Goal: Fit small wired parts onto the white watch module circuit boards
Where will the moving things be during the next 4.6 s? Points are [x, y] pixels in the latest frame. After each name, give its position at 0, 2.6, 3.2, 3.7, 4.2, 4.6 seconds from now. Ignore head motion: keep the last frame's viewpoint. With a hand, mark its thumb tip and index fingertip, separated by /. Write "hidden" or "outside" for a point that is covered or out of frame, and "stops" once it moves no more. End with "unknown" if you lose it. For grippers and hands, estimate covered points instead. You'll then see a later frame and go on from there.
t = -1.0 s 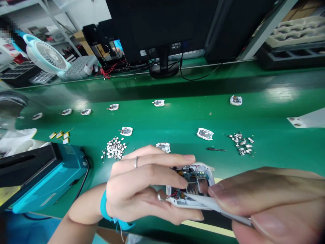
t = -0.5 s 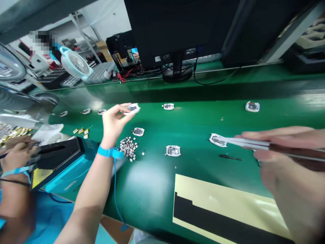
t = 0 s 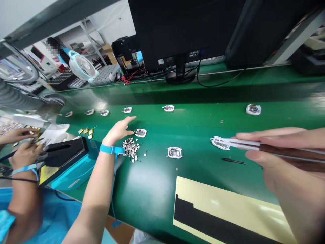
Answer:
white watch module: [141, 133] hidden hidden [188, 101] [188, 101] [195, 103]
white watch module: [253, 109] [253, 109] [253, 109] [253, 109] [227, 108] [230, 115]
white-tipped tweezers: [277, 150] hidden hidden outside [222, 104] [235, 107]
left hand: [134, 132]/[136, 119] [231, 214]/[206, 187] [209, 205]/[206, 179] [190, 107]/[184, 106] [190, 100]/[188, 96] [178, 156]/[182, 136]

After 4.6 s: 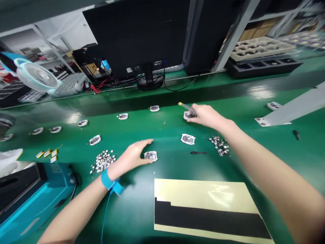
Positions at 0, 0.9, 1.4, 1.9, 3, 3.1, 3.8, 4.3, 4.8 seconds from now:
white watch module: [188, 115] [185, 161] [185, 161] [185, 161] [185, 161] [185, 161] [185, 161] [185, 160] [184, 158]
white watch module: [151, 157] [110, 141] stops
white-tipped tweezers: [189, 109] [216, 140] [210, 154] hidden [254, 160] stops
black pry stick: [199, 153] [199, 153] [201, 157] [205, 162] [246, 141] [244, 140] [224, 156] [212, 155] [203, 155]
small wired part: hidden hidden hidden hidden [216, 137] [216, 137] [208, 154] [183, 161] [183, 160]
left hand: [152, 160]/[154, 140] [153, 151]/[156, 139] [201, 156]/[202, 153] [211, 160]/[206, 147] [217, 140]/[215, 137] [215, 140]/[215, 139] [209, 159]/[205, 156] [181, 165]/[184, 165] [181, 163]/[183, 163]
right hand: [187, 121]/[191, 115] [207, 147]/[215, 149] [196, 157]/[202, 160] [233, 156]/[240, 145] [234, 141]/[234, 143] [231, 141]/[231, 144] [208, 154]/[208, 159] [187, 160]/[182, 152] [195, 155]/[195, 154]

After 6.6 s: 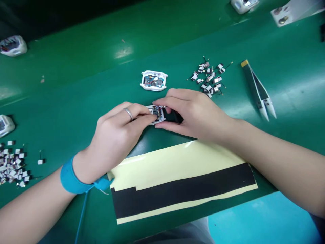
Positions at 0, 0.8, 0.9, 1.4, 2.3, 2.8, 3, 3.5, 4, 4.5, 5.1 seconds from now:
white watch module: [156, 115] [154, 114] [154, 114] [155, 113] [156, 115] [158, 114] [158, 114] [158, 115] [155, 120] [150, 123] [150, 125]
black pry stick: [174, 117] [174, 116] [174, 116] [174, 116] [175, 98] [168, 110] [166, 112] [168, 114] [196, 79] hidden hidden
left hand: [150, 120]/[155, 119] [150, 120]/[156, 117] [150, 121]/[156, 118] [150, 121]/[157, 118] [147, 121]/[152, 120] [146, 121]/[151, 120] [147, 120]/[150, 122] [144, 121]/[149, 122] [146, 127]/[155, 110] [141, 135]/[147, 83] [149, 141]/[147, 91]
right hand: [156, 125]/[158, 110] [156, 125]/[155, 108] [157, 125]/[156, 108] [157, 125]/[159, 110] [169, 108]/[163, 97] [163, 114]/[162, 115] [162, 117]/[160, 117] [161, 116]/[161, 119] [186, 81]/[186, 90] [153, 121]/[156, 121] [152, 122]/[161, 126]

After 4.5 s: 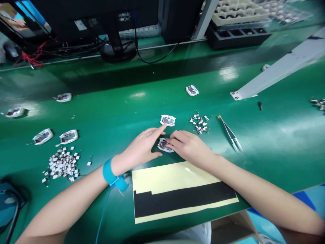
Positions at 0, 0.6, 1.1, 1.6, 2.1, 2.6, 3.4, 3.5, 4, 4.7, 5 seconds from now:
white watch module: [166, 145] [168, 146] [170, 145] [171, 144] [169, 146] [169, 145] [138, 131] [142, 127] [138, 126] stops
white watch module: [168, 121] [168, 121] [168, 121] [168, 121] [168, 121] [168, 121] [171, 132] [173, 137] [176, 139] stops
small wired part: hidden hidden hidden hidden hidden hidden hidden hidden [194, 116] [173, 125] [176, 152]
left hand: [160, 152]/[170, 125] [167, 155]/[169, 128] [169, 153]/[168, 131] [171, 153]/[167, 132] [170, 154]/[165, 136] [170, 154]/[166, 136] [138, 134]/[138, 121] [149, 128]/[152, 120] [195, 115]/[194, 117] [169, 126]/[175, 124] [171, 153]/[175, 152]
right hand: [169, 144]/[170, 144] [170, 144]/[174, 147] [175, 142]/[168, 139] [170, 139]/[169, 141] [170, 144]/[169, 144] [168, 140]/[171, 143] [172, 137]/[170, 127] [175, 143]/[172, 130] [178, 146]/[175, 132] [178, 138]/[179, 139] [178, 140]/[181, 141]

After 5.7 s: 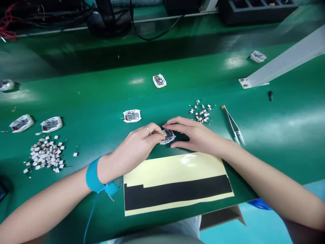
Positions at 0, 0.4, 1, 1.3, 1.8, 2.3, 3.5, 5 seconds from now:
right hand: [172, 146]/[164, 129] [167, 144]/[164, 130] [168, 143]/[164, 130] [167, 143]/[164, 130] [168, 143]/[164, 130] [168, 144]/[165, 130] [168, 144]/[165, 132] [176, 136]/[172, 138]

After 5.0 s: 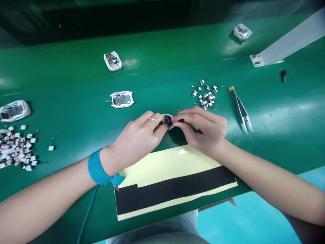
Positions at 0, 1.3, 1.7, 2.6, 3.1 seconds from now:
white watch module: [168, 121] [166, 119] [161, 123] [152, 122] [150, 137]
left hand: [161, 126]/[164, 125] [167, 131]/[174, 89] [164, 135]/[167, 85] [163, 139]/[146, 90] [160, 151]/[150, 110]
right hand: [176, 122]/[172, 124] [177, 117]/[175, 118] [167, 114]/[168, 120] [158, 113]/[155, 115] [156, 129]/[160, 132]

